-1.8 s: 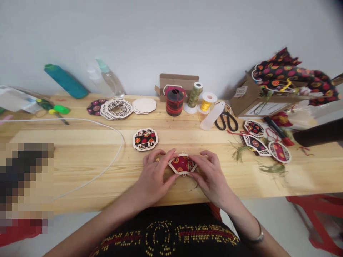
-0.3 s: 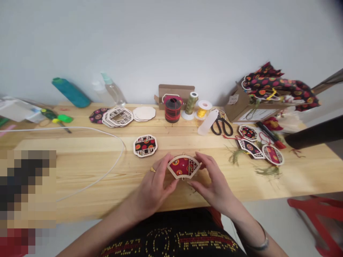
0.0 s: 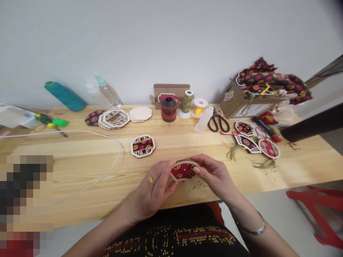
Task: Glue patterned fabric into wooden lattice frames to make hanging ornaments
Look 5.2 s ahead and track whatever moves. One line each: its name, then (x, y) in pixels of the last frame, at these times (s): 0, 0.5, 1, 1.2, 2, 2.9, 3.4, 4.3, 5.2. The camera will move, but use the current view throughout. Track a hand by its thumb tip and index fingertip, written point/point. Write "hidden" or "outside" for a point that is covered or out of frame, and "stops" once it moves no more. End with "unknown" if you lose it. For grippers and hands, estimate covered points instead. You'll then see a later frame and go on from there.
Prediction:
fan-shaped wooden lattice ornament with red fabric: (183, 171) (184, 171) (184, 174) (183, 174) (182, 179) (178, 175) (176, 168) (181, 160) (182, 164)
left hand: (174, 180)/(174, 165) (173, 177)/(173, 154) (177, 172)/(183, 168) (177, 172)/(182, 168) (179, 174)/(186, 173) (174, 167)/(178, 166) (172, 161)/(174, 159) (175, 163)/(179, 161) (175, 167)/(179, 160)
right hand: (192, 168)/(189, 161) (194, 164)/(193, 167) (193, 167)/(191, 169) (192, 167)/(191, 170) (187, 170)/(186, 175) (190, 162)/(191, 171) (186, 167)/(189, 176) (192, 161)/(194, 170) (199, 156)/(197, 165)

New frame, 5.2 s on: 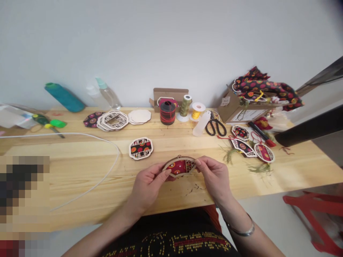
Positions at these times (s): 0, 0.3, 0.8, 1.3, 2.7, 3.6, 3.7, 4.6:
fan-shaped wooden lattice ornament with red fabric: (180, 166) (180, 167) (180, 167) (175, 165) (181, 143) stops
octagonal wooden lattice ornament with black patterned fabric: (141, 148) (141, 148) (141, 148) (141, 148) (141, 148) (141, 148) (141, 148) (140, 140)
left hand: (173, 169)/(177, 163) (173, 170)/(178, 164) (172, 170)/(177, 166) (170, 165)/(175, 161) (173, 174)/(175, 178) (172, 178)/(169, 191) (172, 181)/(167, 195) (154, 165)/(145, 165)
right hand: (196, 159)/(195, 168) (196, 160)/(195, 168) (195, 159)/(193, 170) (180, 177)/(178, 152) (183, 149)/(186, 141) (172, 174)/(177, 180) (170, 179)/(177, 183) (174, 178)/(178, 184)

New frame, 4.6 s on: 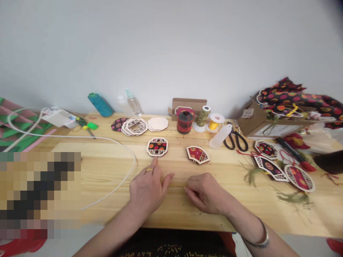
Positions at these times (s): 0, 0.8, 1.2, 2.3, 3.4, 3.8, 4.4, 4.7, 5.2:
left hand: (169, 174)/(160, 173) (178, 185)/(171, 194) (178, 185)/(171, 194) (187, 202)/(179, 209) (190, 205)/(183, 208) (189, 205)/(183, 208) (189, 205)/(183, 209) (189, 205)/(183, 208) (189, 205)/(179, 213)
right hand: (188, 191)/(193, 198) (187, 192)/(193, 199) (187, 192)/(193, 199) (188, 193)/(194, 199) (187, 193)/(193, 199) (187, 193)/(193, 199) (187, 193)/(193, 200) (187, 193)/(193, 200) (194, 175)/(198, 183)

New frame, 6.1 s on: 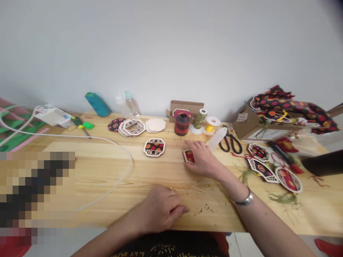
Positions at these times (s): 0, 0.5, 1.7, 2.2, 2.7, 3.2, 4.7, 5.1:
fan-shaped wooden lattice ornament with red fabric: (193, 156) (187, 184) (189, 184) (190, 183) (189, 184) (190, 184) (186, 154) (185, 153)
left hand: (185, 207)/(176, 214) (180, 200)/(170, 211) (181, 191)/(183, 175) (183, 192)/(183, 175) (183, 191)/(183, 173) (183, 191)/(183, 174) (180, 147)/(182, 148) (177, 148)/(179, 146)
right hand: (188, 161)/(186, 142) (184, 192)/(175, 163) (197, 192)/(195, 178) (198, 193)/(197, 173) (196, 192)/(193, 176) (196, 195)/(199, 170) (192, 164)/(194, 136) (196, 154)/(196, 155)

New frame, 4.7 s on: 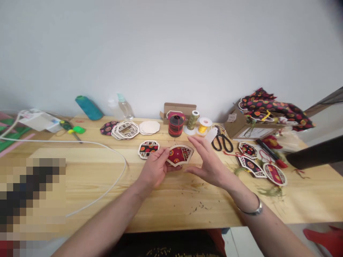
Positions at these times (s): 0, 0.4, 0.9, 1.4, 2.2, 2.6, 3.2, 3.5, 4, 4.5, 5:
fan-shaped wooden lattice ornament with red fabric: (179, 155) (179, 154) (181, 157) (180, 158) (178, 159) (178, 161) (177, 161) (181, 166) (184, 166) (185, 163) (186, 163)
left hand: (173, 148)/(176, 149) (170, 149)/(173, 147) (170, 156)/(174, 151) (172, 157)/(175, 152) (173, 156)/(176, 152) (172, 156)/(176, 153) (172, 155)/(175, 153) (176, 158)/(180, 157) (173, 154)/(181, 155) (178, 160)/(181, 162) (178, 163)/(181, 159)
right hand: (185, 164)/(186, 137) (189, 154)/(189, 155) (192, 155)/(194, 157) (192, 156)/(193, 159) (189, 156)/(192, 162) (189, 156)/(191, 163) (190, 154)/(192, 165) (192, 151)/(187, 160) (188, 156)/(189, 161) (190, 154)/(190, 159) (190, 155)/(190, 159)

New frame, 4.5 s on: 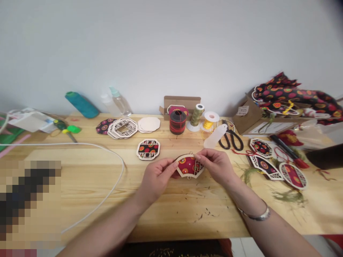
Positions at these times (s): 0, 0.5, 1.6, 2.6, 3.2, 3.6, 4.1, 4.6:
fan-shaped wooden lattice ornament with red fabric: (189, 166) (190, 167) (189, 176) stops
left hand: (181, 163)/(185, 165) (181, 167)/(185, 161) (182, 170)/(187, 167) (181, 169)/(184, 171) (180, 169)/(185, 165) (179, 170)/(184, 167) (179, 170)/(184, 168) (184, 171)/(182, 159)
right hand: (195, 156)/(195, 161) (195, 157)/(195, 161) (192, 163)/(194, 169) unknown

